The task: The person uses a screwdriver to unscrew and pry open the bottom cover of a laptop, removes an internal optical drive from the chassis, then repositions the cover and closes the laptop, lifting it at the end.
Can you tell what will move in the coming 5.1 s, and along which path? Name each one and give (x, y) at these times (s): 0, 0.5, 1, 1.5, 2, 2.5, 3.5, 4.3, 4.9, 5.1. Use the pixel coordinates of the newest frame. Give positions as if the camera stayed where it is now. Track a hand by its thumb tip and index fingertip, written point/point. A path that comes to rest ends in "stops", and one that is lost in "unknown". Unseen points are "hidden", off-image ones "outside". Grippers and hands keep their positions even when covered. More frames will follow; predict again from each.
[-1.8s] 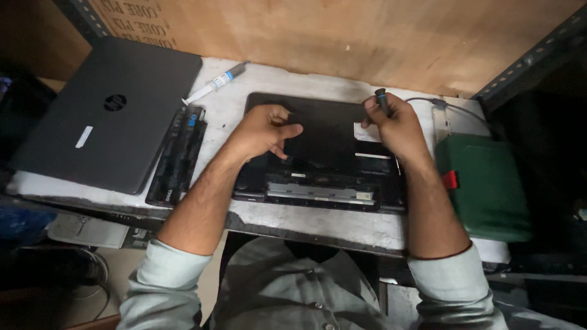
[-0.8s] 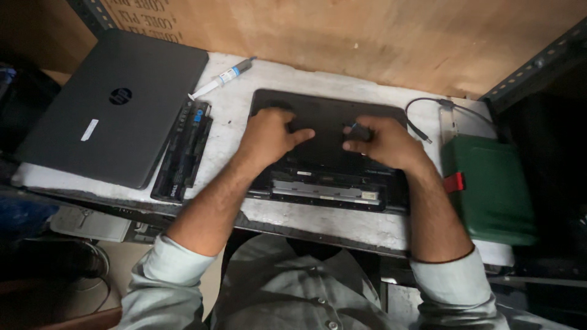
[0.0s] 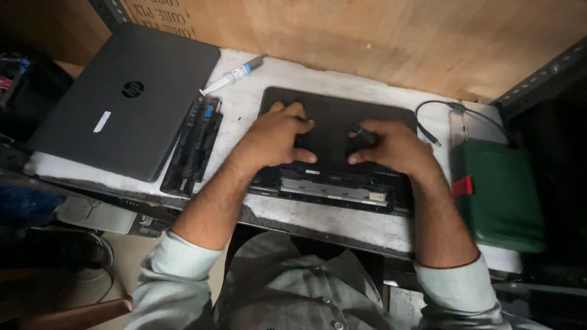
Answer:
dark green-handled screwdriver: (366, 137) (367, 134) (365, 138) (370, 93) (360, 88) (347, 99) (323, 102) (315, 95) stops
black laptop bottom cover panel: (330, 138) (339, 131) (338, 134) (344, 124) (314, 141) stops
left hand: (310, 163)/(312, 126) (316, 158)/(309, 128) (313, 162)/(319, 126) (317, 153)/(324, 115) (313, 154)/(321, 114) (315, 158)/(321, 117) (305, 158)/(312, 120) (300, 156)/(304, 117) (298, 156)/(301, 121) (300, 156)/(307, 118)
right hand: (351, 160)/(354, 136) (353, 162)/(363, 141) (355, 164)/(365, 146) (355, 101)/(373, 103) (357, 79)/(380, 41) (340, 97)/(355, 62) (315, 112)/(318, 71) (301, 110)/(309, 68) (300, 109)/(312, 60) (307, 114)/(314, 69)

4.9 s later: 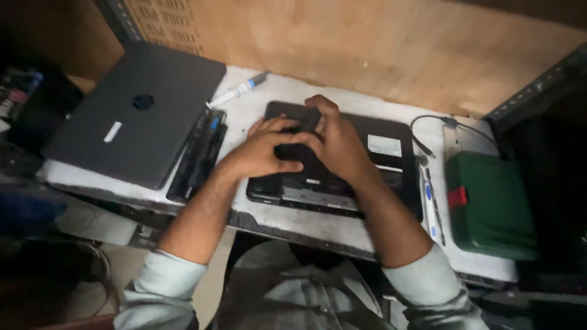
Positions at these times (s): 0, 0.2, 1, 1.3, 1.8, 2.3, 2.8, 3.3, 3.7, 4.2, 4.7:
dark green-handled screwdriver: (309, 124) (310, 124) (308, 125) (311, 123) (311, 123) (309, 122) (307, 122) (420, 89) (400, 98) (415, 94) (457, 90)
left hand: (298, 172)/(301, 142) (299, 172)/(306, 140) (299, 172)/(303, 143) (300, 171)/(304, 142) (300, 171)/(306, 135) (300, 171)/(304, 141) (301, 170)/(304, 133) (313, 172)/(321, 142) (341, 176)/(354, 153) (309, 176)/(320, 165) (244, 132)/(243, 133)
right hand: (300, 133)/(311, 96) (306, 137)/(313, 102) (301, 137)/(309, 101) (299, 136)/(306, 98) (302, 133)/(315, 100) (299, 136)/(309, 97) (302, 135)/(303, 97) (403, 94)/(459, 56) (390, 97)/(428, 64) (407, 90)/(446, 63) (457, 82)/(506, 65)

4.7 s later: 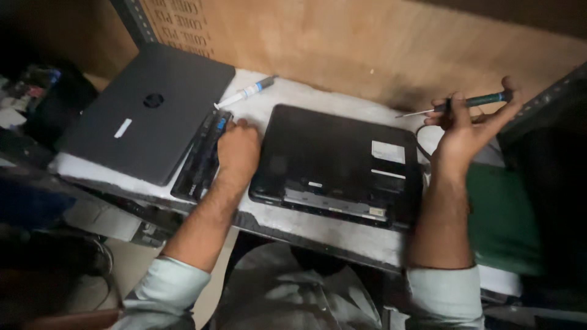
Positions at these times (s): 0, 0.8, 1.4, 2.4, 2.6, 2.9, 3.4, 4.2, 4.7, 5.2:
dark green-handled screwdriver: (456, 105) (449, 105) (390, 111) (377, 117) (378, 118) (381, 117) (400, 164) (374, 207) (371, 206) (380, 207)
left hand: (249, 136)/(249, 137) (254, 109)/(257, 121) (313, 104)/(316, 107) (311, 124)/(321, 115) (310, 126)/(321, 115) (312, 110)/(321, 117) (300, 112)/(311, 107) (307, 107)/(316, 109) stops
right hand: (456, 97)/(504, 82) (450, 96)/(499, 80) (383, 109)/(413, 94) (369, 116)/(398, 100) (368, 117)/(398, 95) (372, 117)/(404, 91) (388, 173)/(434, 137) (368, 216)/(388, 193) (367, 213)/(381, 191) (371, 210)/(404, 189)

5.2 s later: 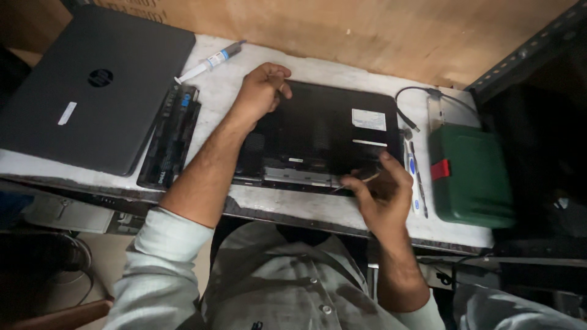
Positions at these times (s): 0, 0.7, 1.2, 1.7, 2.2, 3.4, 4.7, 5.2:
dark green-handled screwdriver: (360, 178) (359, 178) (345, 177) (394, 175) (389, 191) (381, 191) (387, 188) hidden
right hand: (350, 181)/(383, 157) (348, 185)/(375, 159) (343, 187)/(354, 154) (380, 183)/(422, 159) (376, 199)/(411, 180) (372, 195)/(406, 172) (371, 197)/(423, 181) unknown

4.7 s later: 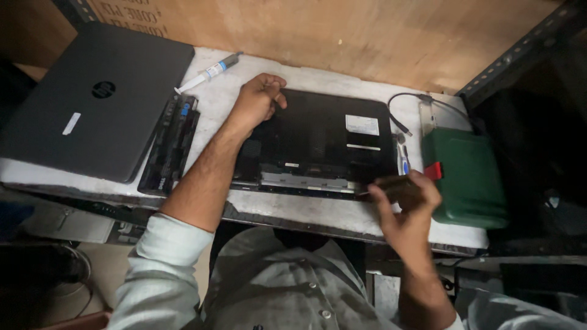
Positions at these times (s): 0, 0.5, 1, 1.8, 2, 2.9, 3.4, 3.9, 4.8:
dark green-handled screwdriver: (390, 185) hidden hidden (376, 162) (373, 162) (330, 156) (319, 154) (320, 148) (325, 147)
left hand: (276, 83)/(284, 85) (279, 81)/(287, 83) (281, 86)/(288, 86) (284, 87)/(290, 87) (286, 87)/(291, 87) (301, 104)/(301, 107) (311, 140)/(317, 132) (320, 163)/(321, 143) (324, 157)/(334, 147)

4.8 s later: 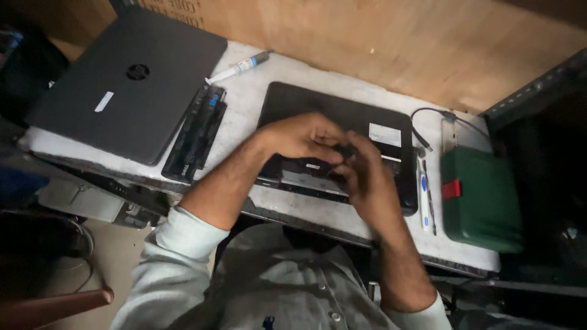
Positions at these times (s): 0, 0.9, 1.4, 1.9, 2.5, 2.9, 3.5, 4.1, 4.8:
dark green-handled screwdriver: (343, 154) (346, 153) (358, 155) (322, 156) (322, 153) (315, 140) (318, 136) (323, 135) (333, 135)
left hand: (340, 164)/(351, 154) (328, 123)/(342, 120) (316, 106)/(325, 101) (333, 97)/(327, 110) (337, 96)/(326, 110) (340, 96)/(327, 110) (344, 100)/(327, 112) (348, 103)/(333, 112) (342, 109)/(347, 101)
right hand: (345, 169)/(353, 134) (337, 169)/(352, 132) (341, 160)/(373, 128) (320, 162)/(336, 137) (315, 160)/(331, 132) (305, 152)/(324, 115) (305, 150)/(326, 115) (311, 151)/(328, 114) (324, 149)/(343, 113)

